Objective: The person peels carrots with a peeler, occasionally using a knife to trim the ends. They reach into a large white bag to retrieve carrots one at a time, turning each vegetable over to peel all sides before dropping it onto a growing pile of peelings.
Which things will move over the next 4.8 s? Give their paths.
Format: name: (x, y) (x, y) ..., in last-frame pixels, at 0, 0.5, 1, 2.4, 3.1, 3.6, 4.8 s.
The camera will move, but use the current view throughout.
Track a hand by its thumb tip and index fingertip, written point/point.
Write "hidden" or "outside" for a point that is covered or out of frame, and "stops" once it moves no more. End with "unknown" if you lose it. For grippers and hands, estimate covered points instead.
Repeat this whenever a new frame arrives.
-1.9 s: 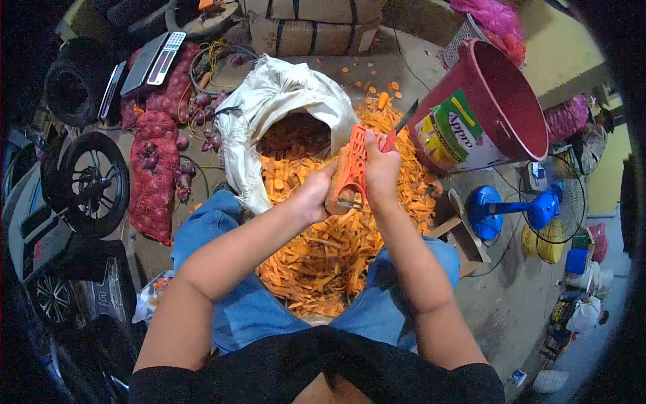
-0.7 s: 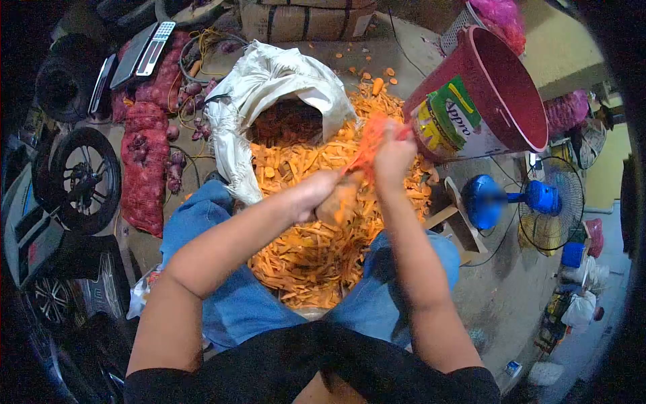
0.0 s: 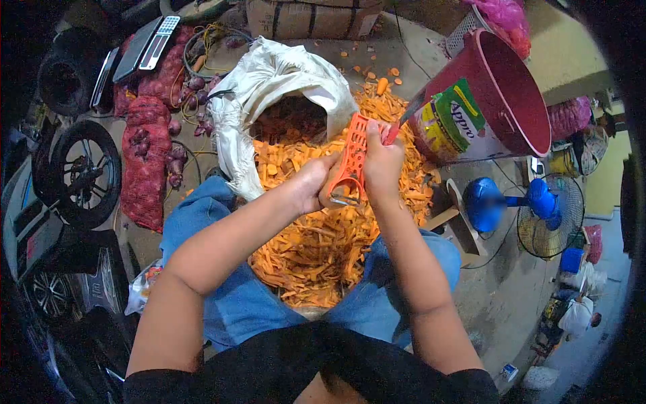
orange plastic peeler: (352, 160) (416, 133) (349, 160) (391, 131) (379, 141) (354, 150) (354, 151)
red-handled knife: (398, 125) (453, 128) (398, 123) (437, 119) (408, 115) (400, 120) (396, 119)
large tapered carrot: (334, 185) (343, 185) (334, 182) (338, 178) (329, 167) (336, 179) (336, 186)
left hand: (338, 151)/(358, 160) (348, 164)/(359, 178) (337, 151)/(356, 160) (339, 154)/(354, 166) (330, 141)/(345, 151) (335, 148)/(355, 154) (335, 151)/(354, 165)
right hand: (372, 122)/(365, 130) (437, 115)/(430, 122) (371, 122)/(365, 129) (416, 112)/(407, 122) (396, 105)/(394, 118) (377, 114)/(369, 121) (374, 119)/(370, 126)

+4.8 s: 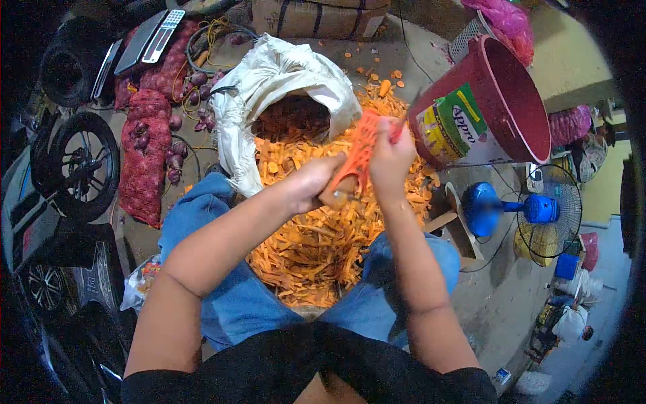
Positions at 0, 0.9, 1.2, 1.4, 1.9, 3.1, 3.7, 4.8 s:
orange plastic peeler: (359, 151) (375, 142) (409, 133) (395, 133) (413, 129) (432, 132) (356, 154) (370, 141)
red-handled knife: (403, 121) (421, 124) (444, 125) (440, 120) (454, 126) (464, 132) (403, 123) (412, 128)
large tapered carrot: (340, 186) (340, 172) (356, 196) (343, 173) (344, 174) (353, 203) (341, 183) (342, 182)
left hand: (340, 151)/(359, 165) (340, 147)/(359, 164) (355, 172)/(368, 188) (342, 152)/(359, 164) (344, 152)/(362, 167) (358, 180)/(368, 199) (346, 152)/(363, 166) (344, 153)/(360, 169)
right hand: (381, 120)/(376, 127) (402, 116)/(396, 121) (432, 116)/(427, 124) (419, 112)/(409, 116) (435, 116)/(422, 123) (455, 121)/(444, 123) (387, 120)/(380, 126) (402, 116)/(397, 121)

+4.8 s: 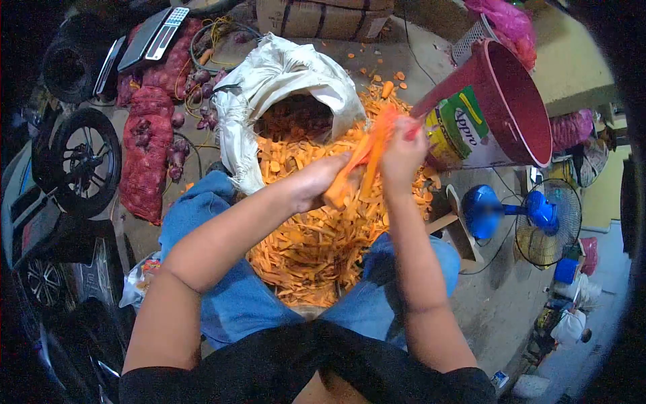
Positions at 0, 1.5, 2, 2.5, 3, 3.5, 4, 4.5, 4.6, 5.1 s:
orange plastic peeler: (373, 141) (352, 157) (391, 146) (368, 168) (340, 193) (359, 169) (350, 175) (361, 158) (362, 156) (337, 182)
red-handled knife: (415, 129) (403, 125) (422, 119) (367, 129) (379, 121) (390, 114) (353, 130) (376, 139) (376, 140) (361, 131)
large tapered carrot: (345, 182) (342, 179) (346, 145) (346, 135) (343, 138) (344, 134) (327, 116) (363, 182) (368, 195) (316, 156)
left hand: (347, 152)/(362, 169) (348, 147)/(364, 160) (355, 152)/(354, 152) (345, 157)/(337, 135) (355, 155)/(352, 135) (334, 151)/(332, 127) (329, 133)/(325, 112) (360, 186)/(366, 163) (358, 196)/(369, 177) (303, 168)/(305, 146)
right hand: (406, 117)/(400, 122) (378, 124)/(374, 130) (408, 111)/(407, 117) (370, 140)/(377, 139) (322, 151)/(312, 143) (371, 120)/(360, 120) (352, 142)/(362, 146) (367, 148)/(370, 151) (366, 147)/(371, 158) (332, 153)/(328, 156)

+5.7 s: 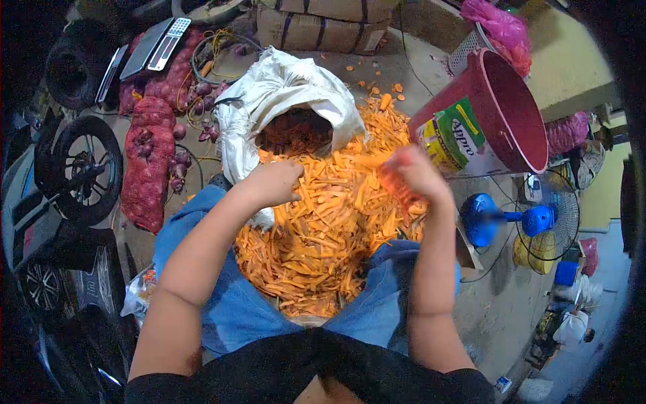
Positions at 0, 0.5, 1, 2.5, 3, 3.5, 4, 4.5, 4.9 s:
orange plastic peeler: (398, 186) (464, 163) (419, 165) (406, 145) (412, 164) (393, 169) (395, 163) (364, 201) (373, 183)
red-handled knife: (403, 159) (507, 146) (436, 138) (417, 126) (438, 136) (432, 135) (428, 126) (354, 165) (372, 157)
large tapered carrot: hidden hidden hidden hidden (329, 134) (357, 163) (355, 159) (349, 144) (352, 158)
left hand: (297, 197)/(293, 175) (308, 202)/(303, 183) (309, 147)/(304, 148) (309, 114)/(307, 106) (318, 128)/(315, 122) (348, 175)/(347, 154) (356, 172)/(361, 156) (356, 165)/(355, 152) (360, 176)/(358, 162)
right hand: (397, 170)/(386, 170) (485, 142)/(478, 141) (424, 138)/(425, 144) (409, 127)/(411, 129) (420, 141)/(417, 147) (406, 135)/(392, 135) (404, 130)/(397, 133) (359, 182)/(375, 176) (373, 165)/(385, 164)

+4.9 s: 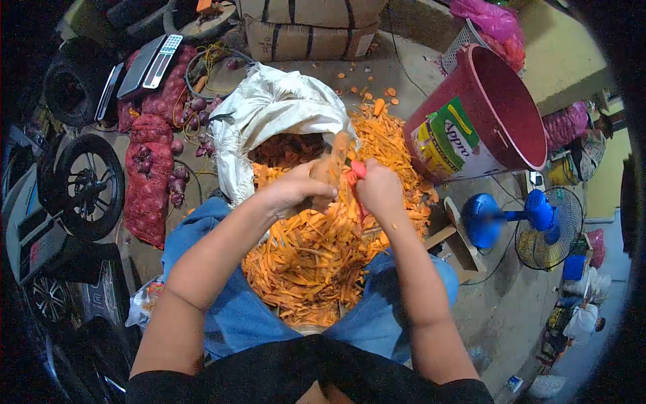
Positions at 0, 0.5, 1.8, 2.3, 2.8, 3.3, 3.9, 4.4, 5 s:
orange plastic peeler: (357, 194) (386, 173) (415, 147) (409, 151) (400, 150) (376, 153) (392, 152) (363, 164) (347, 172)
red-handled knife: (355, 168) (400, 142) (452, 143) (442, 145) (436, 141) (411, 143) (424, 142) (402, 149) (397, 139)
large tapered carrot: (329, 172) (315, 167) (325, 193) (346, 218) (349, 224) (339, 211) (345, 213) (333, 209) (328, 194)
left hand: (337, 190)/(337, 175) (305, 149)/(324, 164) (324, 175)/(340, 186) (344, 197)/(354, 205) (351, 210)/(360, 221) (339, 187)/(354, 197) (346, 195)/(361, 205) (336, 182)/(350, 195) (326, 169)/(344, 180)
right hand: (356, 176)/(369, 174) (390, 151)/(396, 159) (436, 133)/(425, 137) (429, 135)/(422, 138) (422, 134)/(418, 140) (399, 133)/(394, 139) (413, 135)/(411, 141) (391, 139)/(386, 144) (363, 139)/(360, 146)

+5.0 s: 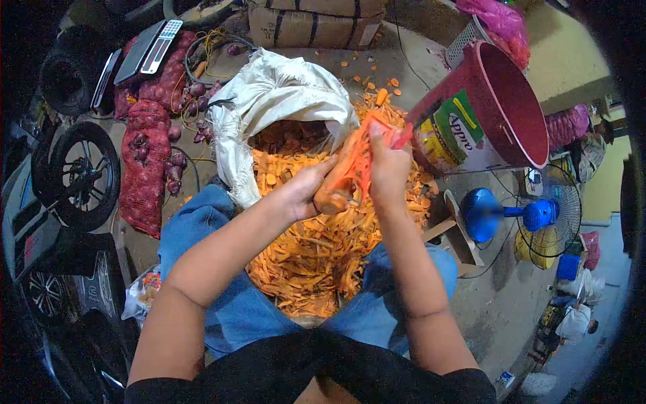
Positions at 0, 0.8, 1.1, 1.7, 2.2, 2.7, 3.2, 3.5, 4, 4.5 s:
orange plastic peeler: (358, 160) (380, 146) (401, 137) (395, 139) (419, 138) (428, 140) (420, 139) (341, 169) (392, 140) (352, 163)
red-handled knife: (410, 128) (418, 133) (446, 128) (445, 128) (458, 134) (466, 139) (452, 135) (383, 137) (443, 123) (396, 134)
large tapered carrot: (336, 182) (338, 197) (336, 177) (337, 176) (343, 184) (345, 184) (358, 207) (332, 196) (338, 189) (337, 188)
left hand: (335, 156)/(353, 168) (341, 166)/(355, 184) (334, 162)/(347, 178) (334, 159)/(348, 170) (342, 167)/(357, 179) (342, 167)/(355, 178) (351, 189)/(363, 194) (339, 164)/(354, 171) (342, 161)/(355, 164) (340, 158)/(358, 162)
right hand: (376, 127)/(371, 133) (400, 125)/(399, 130) (419, 122)/(416, 124) (416, 119)/(409, 124) (437, 122)/(430, 126) (444, 124)/(441, 130) (441, 125)/(438, 130) (369, 132)/(367, 140) (414, 118)/(407, 123) (377, 130)/(375, 134)

